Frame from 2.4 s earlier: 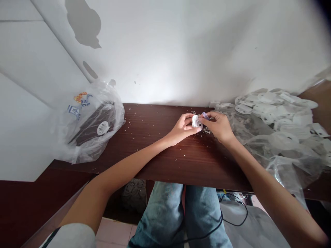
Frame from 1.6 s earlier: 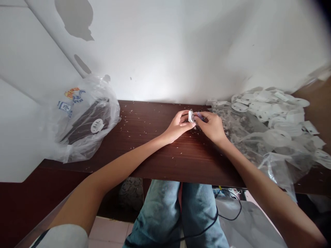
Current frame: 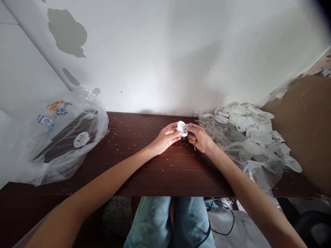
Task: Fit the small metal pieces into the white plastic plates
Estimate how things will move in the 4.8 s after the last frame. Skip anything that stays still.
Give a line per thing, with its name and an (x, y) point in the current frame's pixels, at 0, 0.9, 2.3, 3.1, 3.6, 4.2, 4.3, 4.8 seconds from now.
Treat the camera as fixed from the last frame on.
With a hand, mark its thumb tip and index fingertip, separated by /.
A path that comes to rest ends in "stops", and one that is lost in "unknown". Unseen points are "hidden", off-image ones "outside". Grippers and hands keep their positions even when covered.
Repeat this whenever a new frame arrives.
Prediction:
white round plastic plate: (182, 129) (178, 127) (183, 132) (181, 134) (180, 135) (177, 133) stops
small purple-handled screwdriver: (193, 135) (187, 136) (207, 124) (198, 128) stops
left hand: (182, 133)/(181, 125) (179, 130)/(178, 131) (187, 136)/(186, 128) (188, 139)/(188, 130) (188, 140)/(187, 131) (184, 138)/(184, 129) stops
right hand: (185, 127)/(189, 128) (181, 128)/(183, 129) (210, 112)/(200, 119) (199, 116)/(196, 128) (198, 119)/(196, 129) (194, 121)/(191, 130) stops

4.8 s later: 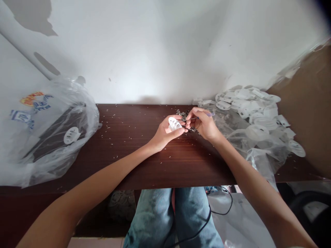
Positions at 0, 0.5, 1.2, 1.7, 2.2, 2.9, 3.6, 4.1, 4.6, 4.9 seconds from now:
white round plastic plate: (174, 124) (174, 124) (175, 124) (176, 126) (175, 125) (175, 122) (176, 115) (171, 116) stops
small purple-handled screwdriver: (197, 117) (197, 117) (198, 117) (196, 117) (196, 118) (201, 114) (197, 118) (184, 117) stops
left hand: (183, 131)/(181, 119) (183, 130)/(181, 119) (183, 131)/(183, 120) (185, 133)/(182, 121) (186, 133)/(183, 121) (184, 131)/(179, 111) (179, 120)/(180, 112) (174, 117)/(173, 113) (173, 119)/(170, 110) (174, 119)/(170, 112)
right hand: (193, 108)/(189, 119) (192, 109)/(189, 119) (195, 106)/(189, 119) (200, 103)/(191, 118) (199, 103)/(190, 119) (208, 99)/(197, 114) (184, 116)/(182, 120) (179, 120)/(180, 116) (180, 120)/(179, 121) (180, 121)/(179, 120)

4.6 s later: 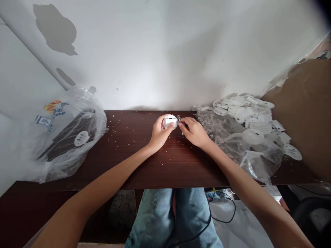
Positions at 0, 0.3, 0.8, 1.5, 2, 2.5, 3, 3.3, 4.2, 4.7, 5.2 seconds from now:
small purple-handled screwdriver: (183, 123) (182, 122) (182, 123) (181, 126) (178, 124) (184, 121) (190, 117) (191, 121) (195, 130) (191, 130) (201, 126)
right hand: (180, 124)/(179, 125) (180, 125)/(179, 124) (180, 125)/(180, 124) (180, 127)/(180, 126) (180, 128)/(180, 129) (182, 128)/(179, 130) (189, 117)/(189, 116) (192, 114)/(191, 117) (192, 135)/(192, 135) (189, 133)/(189, 133) (198, 130)/(201, 131)

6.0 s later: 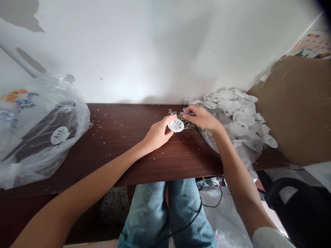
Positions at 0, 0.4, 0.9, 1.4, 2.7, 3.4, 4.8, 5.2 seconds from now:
white round plastic plate: (176, 125) (176, 125) (175, 125) (176, 125) (175, 126) (174, 127) (162, 112) (162, 112)
small purple-handled screwdriver: (187, 111) (181, 112) (180, 114) (180, 114) (179, 116) hidden (172, 116) (172, 117)
left hand: (173, 133)/(178, 118) (172, 130)/(176, 126) (171, 127)/(169, 120) (172, 127)/(170, 121) (171, 129)/(173, 121) (170, 129)/(172, 124) (166, 117)/(158, 109) (166, 117)/(160, 111)
right hand: (183, 116)/(185, 117) (175, 115)/(176, 118) (172, 119)/(176, 119) (172, 120)/(175, 120) (172, 119)/(177, 122) (173, 118)/(176, 123) (172, 120)/(171, 121) (171, 121)/(171, 122)

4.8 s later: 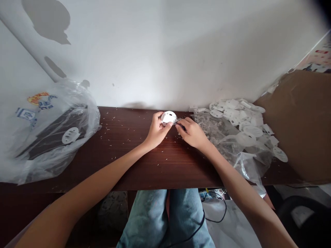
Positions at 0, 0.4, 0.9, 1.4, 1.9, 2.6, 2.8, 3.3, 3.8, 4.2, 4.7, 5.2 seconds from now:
white round plastic plate: (169, 118) (169, 118) (169, 121) (174, 124) (170, 118) (169, 119) (174, 124) (175, 121) stops
small purple-handled screwdriver: (178, 123) (178, 123) (177, 125) (180, 123) (182, 120) (186, 121) (184, 134) (186, 126) (185, 125) (184, 125) (183, 124) (183, 123)
left hand: (173, 123)/(165, 114) (173, 123)/(166, 116) (172, 126)/(167, 122) (174, 129)/(171, 128) (171, 121)/(167, 119) (172, 125)/(167, 118) (170, 127)/(173, 125) (173, 123)/(171, 116) (168, 120)/(169, 118) (164, 114)/(164, 117) (173, 121)/(173, 120) (173, 120)/(173, 121)
right hand: (178, 126)/(177, 127) (177, 127)/(177, 128) (177, 129)/(177, 132) (180, 129)/(179, 131) (182, 121)/(181, 121) (179, 118)/(182, 126) (178, 118)/(177, 126) (178, 120)/(182, 124) (176, 123)/(178, 125) (176, 124)/(176, 123) (179, 126)/(178, 118) (177, 122)/(178, 125)

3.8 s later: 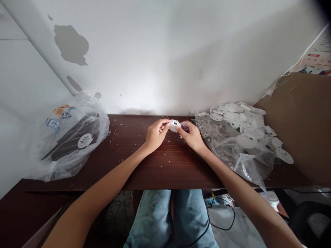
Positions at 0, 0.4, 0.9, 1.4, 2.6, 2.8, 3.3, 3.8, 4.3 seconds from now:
white round plastic plate: (174, 125) (173, 125) (173, 126) (174, 125) (101, 127) (99, 130) stops
small purple-handled screwdriver: (186, 128) (185, 129) (183, 128) (183, 127) (181, 127) (175, 129) (170, 137) (166, 144) (177, 139)
left hand: (169, 125)/(171, 122) (166, 119)/(166, 122) (174, 125)/(174, 124) (174, 125)/(175, 125) (114, 124)/(109, 124) (147, 117)/(139, 111) (223, 121)/(219, 116) (221, 117)/(218, 115) (211, 101)/(209, 105)
right hand: (177, 127)/(179, 129) (177, 128)/(178, 127) (180, 129)/(179, 122) (178, 126)/(179, 129) (176, 129)/(180, 120) (174, 132)/(173, 125) (171, 141)/(173, 143) (167, 146)/(170, 147) (168, 144)/(170, 143)

